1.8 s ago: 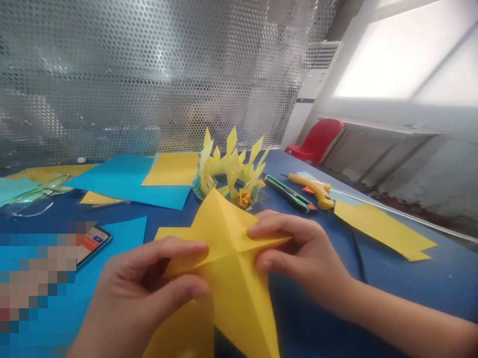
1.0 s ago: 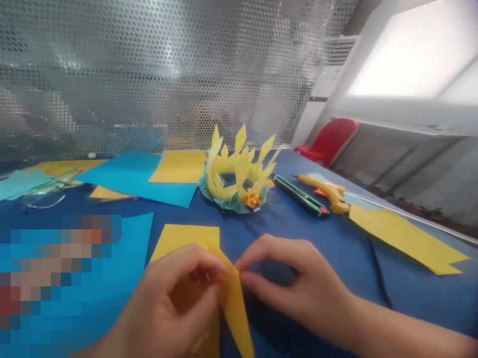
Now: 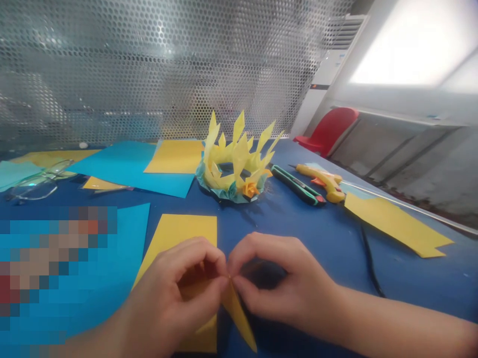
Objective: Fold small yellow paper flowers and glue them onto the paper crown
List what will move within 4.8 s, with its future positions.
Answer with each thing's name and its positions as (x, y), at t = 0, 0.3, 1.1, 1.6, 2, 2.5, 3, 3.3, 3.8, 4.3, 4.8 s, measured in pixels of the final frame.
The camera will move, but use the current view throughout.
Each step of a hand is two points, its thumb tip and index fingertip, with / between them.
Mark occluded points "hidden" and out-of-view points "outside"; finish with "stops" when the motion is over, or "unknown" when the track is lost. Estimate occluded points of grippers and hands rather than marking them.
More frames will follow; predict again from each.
yellow origami paper piece: (231, 296) (222, 280) (216, 263) (218, 268) (220, 268) (236, 295) (223, 270) (236, 288) (232, 261) (229, 268) (206, 241)
left hand: (223, 272)/(222, 286) (223, 277)/(224, 271) (217, 266)/(219, 276) (219, 267)/(215, 286) (219, 266)/(213, 289) (235, 286)/(228, 309) (225, 274)/(222, 294) (230, 289)/(236, 301) (225, 263)/(221, 295) (226, 262)/(223, 286) (218, 238)/(212, 243)
right hand: (239, 274)/(235, 282) (237, 275)/(234, 281) (228, 272)/(226, 267) (231, 271)/(226, 273) (228, 280)/(222, 270) (243, 288)/(245, 298) (230, 272)/(229, 269) (236, 273)/(232, 291) (235, 255)/(222, 257) (240, 266)/(216, 243) (264, 251)/(222, 244)

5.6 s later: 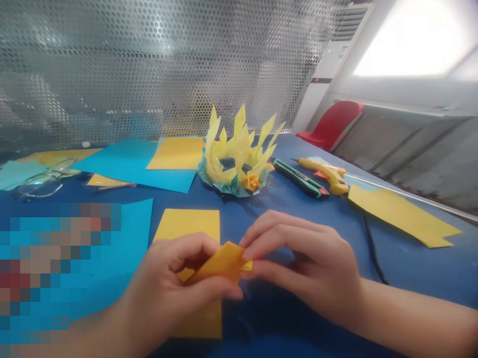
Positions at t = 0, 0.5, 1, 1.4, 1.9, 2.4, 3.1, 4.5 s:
yellow origami paper piece: (225, 263) (221, 257) (232, 252) (231, 262) (238, 255) (242, 257) (249, 255) (226, 243)
left hand: (244, 284)/(229, 282) (231, 266)/(228, 270) (232, 252)/(231, 263) (225, 251)/(234, 267) (221, 243)/(234, 263) (224, 250)/(236, 272) (233, 256)/(243, 255) (235, 257)/(232, 266)
right hand: (244, 267)/(247, 267) (228, 270)/(237, 255) (223, 266)/(240, 271) (226, 266)/(243, 273) (232, 254)/(239, 250) (234, 243)/(249, 253) (242, 245)/(252, 254) (249, 239)/(244, 239)

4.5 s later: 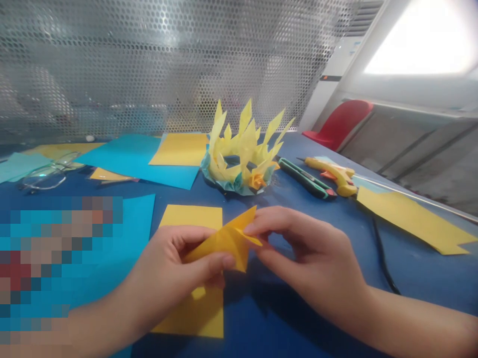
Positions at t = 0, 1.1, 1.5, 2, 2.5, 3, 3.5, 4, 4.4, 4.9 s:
yellow origami paper piece: (229, 243) (224, 257) (225, 255) (225, 254) (228, 263) (230, 252) (235, 268) (228, 252) (225, 259) (226, 259)
left hand: (238, 257)/(234, 267) (232, 253)/(226, 265) (230, 247)/(221, 259) (234, 256)/(226, 262) (237, 261)/(219, 276) (227, 241)/(208, 272) (241, 256)/(236, 229) (233, 248)/(223, 242) (239, 260)/(240, 241) (231, 250)/(229, 247)
right hand: (254, 240)/(249, 239) (251, 261)/(236, 281) (230, 264)/(235, 227) (231, 277)/(240, 262) (226, 287)/(245, 272) (224, 276)/(226, 275) (252, 247)/(244, 271) (243, 261)/(241, 261) (238, 252)/(240, 255) (232, 269)/(237, 252)

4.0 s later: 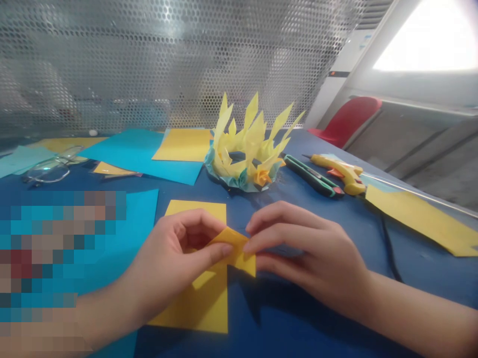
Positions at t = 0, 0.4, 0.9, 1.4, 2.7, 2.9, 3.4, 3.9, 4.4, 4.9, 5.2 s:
yellow origami paper piece: (235, 249) (232, 255) (233, 255) (254, 260) (237, 236) (238, 244) (235, 256) (237, 266) (240, 262) (237, 277) (237, 266)
left hand: (239, 244)/(230, 238) (247, 257)/(248, 237) (238, 246)/(237, 243) (237, 254)/(242, 250) (237, 250)/(243, 248) (236, 235)/(237, 267) (236, 230)/(248, 256) (237, 248)/(240, 281) (243, 256)/(236, 276) (233, 249)/(231, 275) (247, 258)/(246, 268)
right hand: (250, 258)/(248, 257) (245, 249)/(247, 251) (238, 265)/(244, 249) (245, 238)/(249, 244) (244, 233)/(249, 233) (251, 236)/(247, 236) (260, 250)/(237, 259) (239, 268)/(242, 250) (237, 256)/(252, 267) (237, 259)/(263, 279) (244, 253)/(273, 289)

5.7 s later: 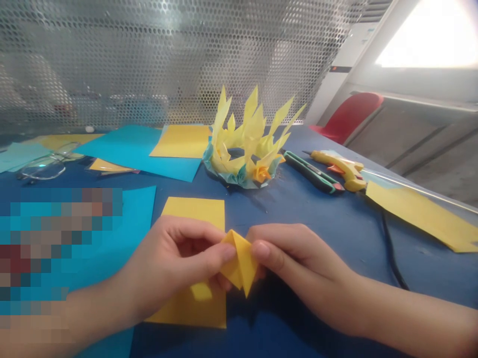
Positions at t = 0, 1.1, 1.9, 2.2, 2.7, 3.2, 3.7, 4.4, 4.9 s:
yellow origami paper piece: (239, 261) (239, 268) (228, 267) (226, 261) (235, 265) (236, 262) (230, 252) (225, 242) (239, 257)
left hand: (240, 252)/(243, 262) (245, 259)/(247, 261) (237, 269)/(240, 272) (229, 249)/(227, 269) (237, 255)/(226, 286) (251, 268)/(228, 292) (248, 256)/(232, 276) (235, 233)/(234, 248) (246, 257)/(226, 251)
right hand: (244, 241)/(271, 281) (242, 248)/(251, 287) (239, 261)/(254, 301) (226, 288)/(249, 282) (230, 298)/(258, 286) (236, 269)/(273, 279) (239, 257)/(253, 282) (241, 250)/(248, 267) (251, 242)/(252, 251)

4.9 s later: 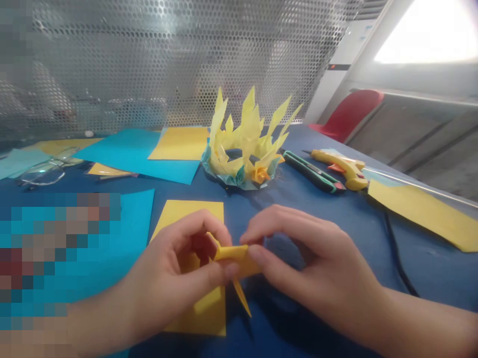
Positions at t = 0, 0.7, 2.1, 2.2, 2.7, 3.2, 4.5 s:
yellow origami paper piece: (236, 262) (241, 283) (230, 244) (230, 245) (229, 247) (224, 251) (230, 246)
left hand: (243, 262)/(224, 256) (238, 250)/(227, 274) (241, 251)/(230, 252) (241, 250)/(230, 251) (244, 248)/(233, 248) (242, 269)/(238, 253) (244, 247)/(247, 258)
right hand: (248, 246)/(250, 256) (232, 267)/(248, 269) (242, 241)/(241, 229) (242, 242)/(240, 229) (243, 248)/(241, 233) (240, 258)/(237, 246) (231, 260)/(242, 261)

